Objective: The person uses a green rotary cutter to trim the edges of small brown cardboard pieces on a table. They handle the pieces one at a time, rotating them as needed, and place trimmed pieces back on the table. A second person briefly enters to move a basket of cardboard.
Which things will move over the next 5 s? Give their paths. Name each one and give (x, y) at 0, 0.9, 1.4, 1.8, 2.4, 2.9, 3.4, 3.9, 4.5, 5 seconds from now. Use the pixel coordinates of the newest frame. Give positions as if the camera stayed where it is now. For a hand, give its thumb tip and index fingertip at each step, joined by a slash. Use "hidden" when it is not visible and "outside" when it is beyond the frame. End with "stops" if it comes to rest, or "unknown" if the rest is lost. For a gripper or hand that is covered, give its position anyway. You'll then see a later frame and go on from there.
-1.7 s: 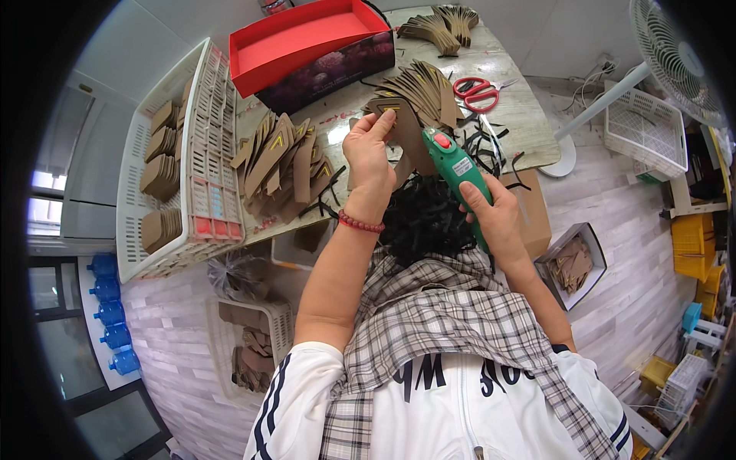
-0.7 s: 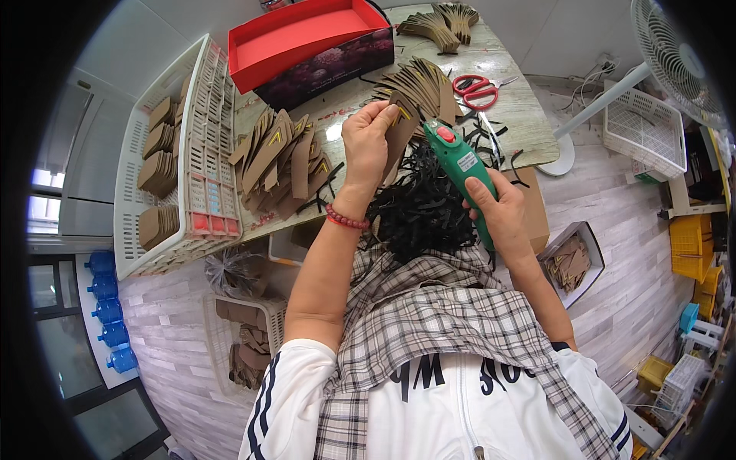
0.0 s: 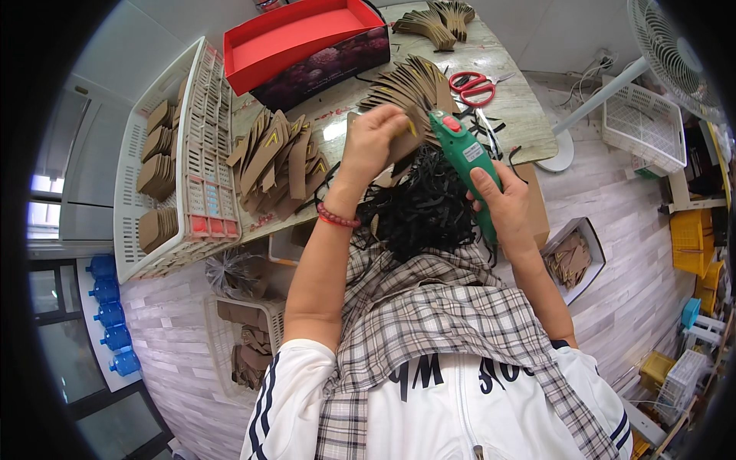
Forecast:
green rotary cutter: (469, 155) (470, 166) (473, 168) (449, 169) (458, 167) (461, 166) (459, 167) (470, 164) (458, 172) (459, 174)
brown cardboard piece with yellow chevron: (401, 140) (262, 155) stops
brown cardboard piece with yellow chevron: hidden (393, 153) (395, 127) (387, 126) (411, 143) (400, 148) (395, 137) (346, 131) (248, 143) (249, 145)
brown cardboard piece with yellow chevron: hidden (346, 149) (346, 149) (346, 149) (346, 149) (346, 149) (346, 149) (346, 149) (346, 149) (354, 136)
left hand: (400, 117)/(406, 122) (254, 113)/(250, 107) (399, 132)/(394, 129) (368, 107)/(367, 107) (394, 118)/(395, 116) (393, 122)/(396, 118) (391, 121)/(397, 115) (326, 108)/(325, 105) (242, 113)/(241, 108) (360, 134)/(344, 121)
right hand: (474, 170)/(470, 170) (474, 178)/(470, 181) (477, 180)/(474, 183) (453, 185)/(454, 181) (463, 182)/(461, 180) (466, 181)/(463, 179) (464, 183)/(462, 178) (476, 179)/(471, 175) (464, 189)/(463, 184) (464, 187)/(463, 185)

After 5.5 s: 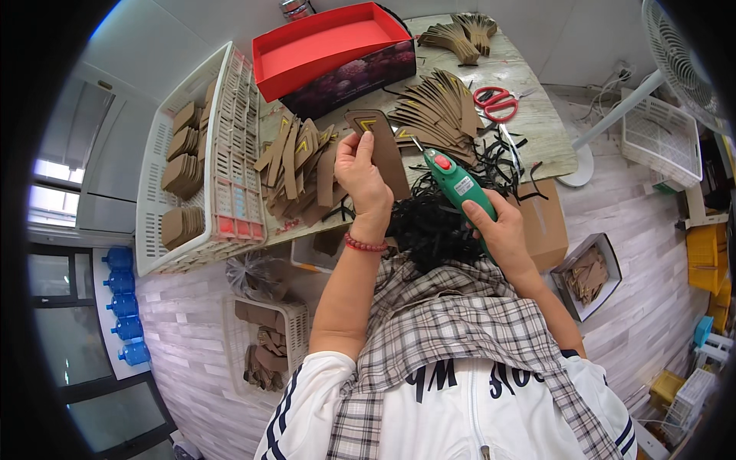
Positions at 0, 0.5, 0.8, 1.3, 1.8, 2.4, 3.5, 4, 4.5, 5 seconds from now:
green rotary cutter: (460, 187) (476, 183) (480, 180) (479, 183) (479, 181) (498, 176) (479, 196) stops
brown cardboard piece with yellow chevron: (385, 152) (427, 151) (438, 160) (418, 151) (423, 155) (411, 164) (377, 134) (376, 136) (380, 130) (383, 122)
left hand: (366, 133)/(362, 131) (407, 133)/(402, 136) (421, 141)/(416, 143) (407, 138)/(406, 131) (414, 146)/(417, 139) (393, 137)/(392, 135) (400, 145)/(399, 142) (404, 146)/(405, 141) stops
right hand: (466, 204)/(467, 199) (480, 201)/(479, 197) (484, 196)/(482, 196) (484, 201)/(483, 197) (484, 200)/(483, 194) (502, 191)/(497, 191) (485, 213)/(485, 206) stops

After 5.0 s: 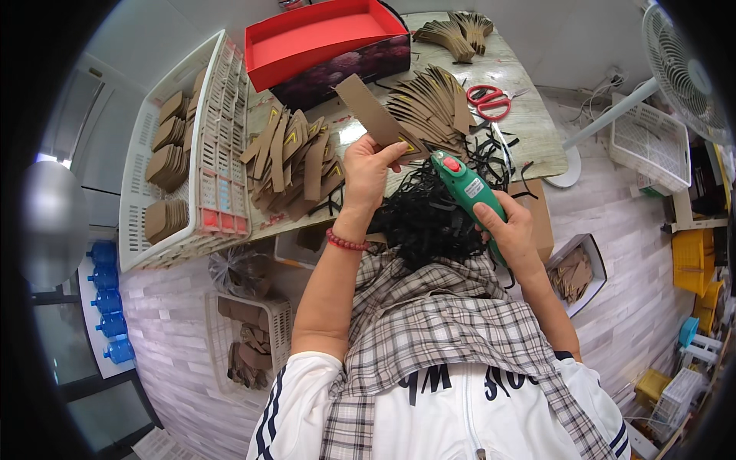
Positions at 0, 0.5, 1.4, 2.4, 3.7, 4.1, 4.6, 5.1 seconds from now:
brown cardboard piece with yellow chevron: (375, 116) (271, 132) (267, 145) stops
brown cardboard piece with yellow chevron: hidden (376, 167) (381, 150) (391, 163) (388, 168) stops
left hand: (403, 144)/(403, 139) (299, 118)/(301, 120) (386, 140)/(381, 143) (395, 142)/(392, 148) (390, 149)/(388, 152) stops
right hand: (475, 207)/(475, 201) (474, 204)/(472, 201) (478, 189)/(476, 200) (475, 182)/(478, 197) (477, 194)/(475, 204) stops

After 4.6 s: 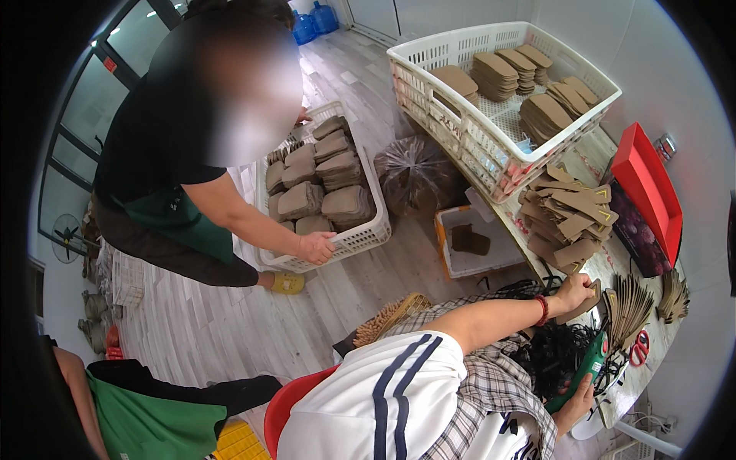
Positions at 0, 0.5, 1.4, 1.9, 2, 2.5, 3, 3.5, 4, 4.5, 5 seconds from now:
brown cardboard piece with yellow chevron: (582, 302) (583, 301) (582, 303) (581, 302) (581, 302) (581, 302) (583, 292) (594, 295) (608, 315) (597, 321) (601, 324)
left hand: (593, 293)/(589, 292) (593, 293)/(589, 293) (592, 292)/(588, 292) (592, 292)/(588, 292) (592, 291)/(588, 291) (592, 291)/(587, 291) (593, 278)/(591, 280) (603, 275)/(600, 273) (620, 293)/(616, 290) (610, 304)/(608, 298) (614, 305)/(615, 304)
right hand: (589, 376)/(580, 378) (589, 376)/(580, 376) (590, 377)/(581, 377) (588, 377)/(580, 376) (587, 378)/(580, 377) (588, 377)/(579, 376) (593, 375)/(581, 378) (585, 366)/(583, 363) (588, 371)/(585, 368) (588, 373)/(586, 371) (592, 380)/(586, 377)

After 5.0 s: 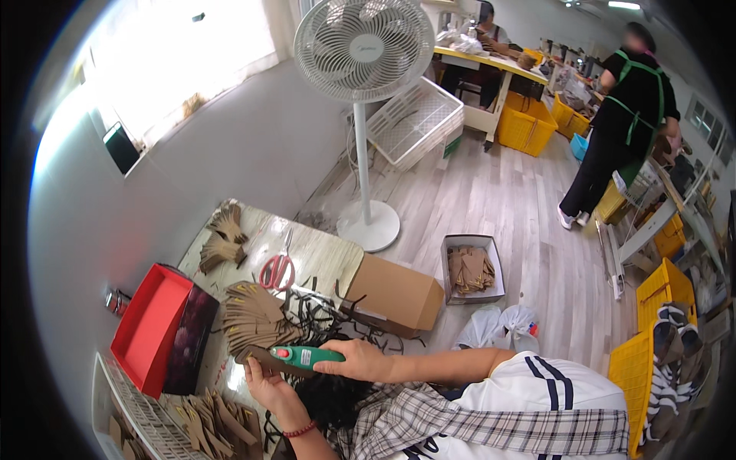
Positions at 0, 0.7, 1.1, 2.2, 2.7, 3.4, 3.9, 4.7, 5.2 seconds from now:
green rotary cutter: (308, 358) (316, 350) (316, 348) (318, 347) (317, 345) (336, 333) (345, 324) (345, 321) (331, 329)
brown cardboard piece with yellow chevron: hidden hidden hidden hidden hidden hidden (258, 300) (263, 307) (257, 322)
fanned stack of brown cardboard pieces: (253, 315) (253, 315) (253, 315) (253, 315) (253, 315) (253, 315) (245, 325) (242, 332) (242, 332)
left hand: (250, 358)/(250, 354) (253, 352)/(252, 353) (255, 353)/(256, 352) (259, 351)/(259, 344) (275, 355)/(275, 349) (209, 358)/(198, 349) (276, 318)/(257, 302) (259, 301)/(254, 301) (235, 310)/(228, 306)
right hand: (318, 368)/(323, 357) (325, 358)/(326, 351) (325, 357)/(326, 351) (328, 355)/(329, 350) (326, 353)/(327, 348) (346, 339)/(346, 337) (355, 331)/(357, 330) (352, 329)/(353, 328) (337, 337)/(342, 337)

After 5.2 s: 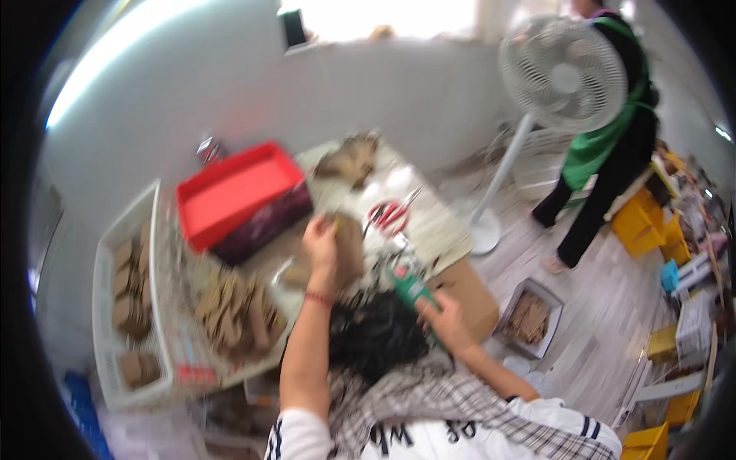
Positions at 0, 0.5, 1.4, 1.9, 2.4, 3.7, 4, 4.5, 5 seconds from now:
green rotary cutter: (416, 293) (401, 283) (410, 285) (411, 287) (411, 287) (422, 291) (424, 299) (416, 305) (416, 307)
brown cardboard piece with yellow chevron: (346, 245) (350, 255) (373, 277) (357, 272) (359, 266) (323, 265) (358, 280) (317, 262) (318, 258)
left hand: (333, 222)/(329, 215) (326, 237)/(326, 235) (356, 255)/(356, 255) (351, 251)/(353, 247) (355, 253)/(359, 248) (320, 260)/(323, 260) (347, 271)/(349, 269) stops
right hand: (419, 303)/(420, 306) (406, 295)/(407, 289) (415, 297)/(413, 295) (417, 297)/(415, 300) (416, 300)/(414, 296) (428, 305)/(426, 298) (425, 314)/(428, 306) (422, 317)/(424, 311) (422, 321)/(423, 313)

